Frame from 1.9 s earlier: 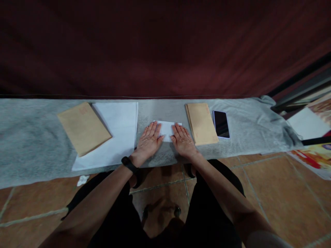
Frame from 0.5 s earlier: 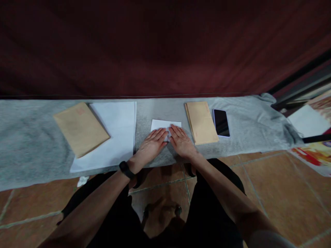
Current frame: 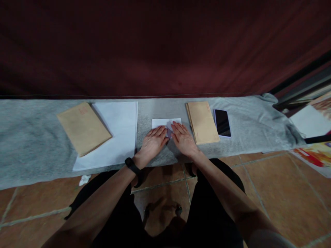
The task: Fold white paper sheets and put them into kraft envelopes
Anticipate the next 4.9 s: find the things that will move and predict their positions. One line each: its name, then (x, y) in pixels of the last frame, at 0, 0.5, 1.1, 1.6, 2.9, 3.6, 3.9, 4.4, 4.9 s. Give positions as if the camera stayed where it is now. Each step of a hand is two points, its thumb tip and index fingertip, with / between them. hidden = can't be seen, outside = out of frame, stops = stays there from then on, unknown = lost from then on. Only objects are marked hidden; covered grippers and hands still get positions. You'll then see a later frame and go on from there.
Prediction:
folded white paper: (167, 128) (167, 127) (167, 128) (167, 128) (167, 128) (167, 128) (167, 127) (167, 127) (167, 120)
left hand: (167, 138)/(168, 130) (167, 141)/(168, 129) (160, 137)/(159, 126) (158, 136)/(158, 124) (165, 144)/(165, 132) (159, 138)/(156, 125) (160, 139)/(159, 127) (165, 139)/(166, 128) (168, 137)/(170, 126)
right hand: (172, 135)/(170, 126) (169, 140)/(170, 129) (175, 136)/(175, 125) (178, 134)/(178, 124) (167, 144)/(170, 131) (172, 141)/(177, 129) unknown

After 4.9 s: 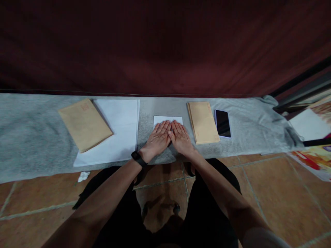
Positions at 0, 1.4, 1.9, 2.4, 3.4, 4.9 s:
folded white paper: (169, 119) (169, 125) (167, 125) (169, 118) (169, 128) (167, 127)
left hand: (169, 136)/(171, 125) (157, 126)/(154, 116) (159, 126)/(157, 120) (154, 121)/(155, 121) (171, 135)/(171, 124) (160, 135)/(166, 129)
right hand: (169, 133)/(172, 123) (175, 131)/(180, 121) (176, 131)/(179, 120) (182, 121)/(180, 118) (180, 138)/(170, 130) (180, 134)/(173, 129)

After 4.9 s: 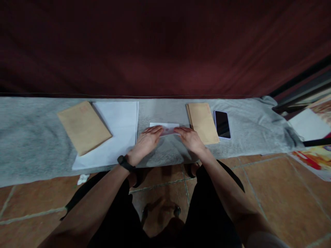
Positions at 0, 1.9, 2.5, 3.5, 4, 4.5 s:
kraft envelope: (85, 127) (100, 106) (154, 115) (159, 127) (154, 136) (156, 136)
left hand: (160, 137)/(165, 131) (100, 119)/(93, 120) (151, 124)/(143, 126) (169, 146)/(165, 117) (163, 149)/(165, 122) (162, 148)/(164, 122)
right hand: (180, 135)/(172, 131) (180, 127)/(184, 118) (172, 131)/(170, 126) (177, 129)/(174, 128) (172, 136)/(169, 133) (178, 134)/(175, 130)

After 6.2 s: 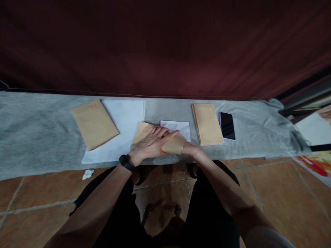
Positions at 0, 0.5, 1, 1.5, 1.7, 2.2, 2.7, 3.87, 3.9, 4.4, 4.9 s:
folded white paper: (177, 129) (177, 129) (177, 129) (177, 129) (177, 131) (179, 129) (185, 120) hidden hidden hidden hidden
kraft envelope: (160, 139) (162, 139) (161, 135) (150, 127) (144, 126) (144, 126) (143, 126) (157, 130) (157, 130) (159, 127) (169, 114)
left hand: (167, 151)/(179, 132) (163, 151)/(171, 128) (161, 146)/(168, 124) (156, 138)/(157, 113) (151, 137)/(151, 112) (151, 139)/(150, 113) (152, 139)/(150, 112) (164, 143)/(166, 117) (163, 143)/(166, 117) (164, 141)/(167, 116) (163, 122)/(158, 118)

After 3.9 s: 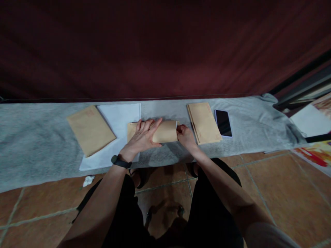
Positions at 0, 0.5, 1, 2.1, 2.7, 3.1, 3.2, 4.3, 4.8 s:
kraft envelope: (153, 132) (155, 129) (164, 115) (163, 122) (165, 127) (164, 127) (164, 127) (164, 125) (162, 123)
left hand: (161, 145)/(161, 119) (161, 142)/(162, 118) (159, 124)/(154, 120) unknown
right hand: (175, 131)/(175, 132) (175, 130)/(176, 126) (176, 127)/(174, 129) (177, 132)/(175, 127) (170, 131)/(170, 122) (165, 134)/(164, 123) (163, 137)/(163, 126) (157, 149)/(155, 136) (159, 146)/(155, 136)

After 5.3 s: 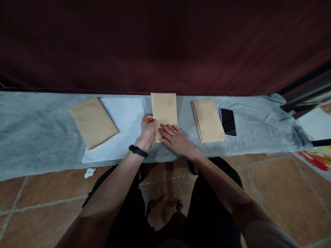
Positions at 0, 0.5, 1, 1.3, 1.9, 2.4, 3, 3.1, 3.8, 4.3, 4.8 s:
left hand: (156, 122)/(153, 120) (155, 120)/(154, 117) (157, 118)/(158, 114) (157, 118)/(158, 114) (167, 125)/(169, 116) (167, 138)/(168, 126) (163, 141)/(167, 135) (162, 140)/(166, 137) (161, 145)/(168, 137) (163, 143)/(169, 138) (168, 133)/(168, 122)
right hand: (162, 141)/(158, 131) (158, 156)/(156, 136) (169, 136)/(164, 128) (169, 139)/(168, 127) (170, 140)/(168, 128) (170, 148)/(167, 132) (172, 141)/(167, 136) (172, 141)/(168, 138) (165, 150)/(165, 137) (172, 139)/(171, 127) (171, 133)/(170, 123)

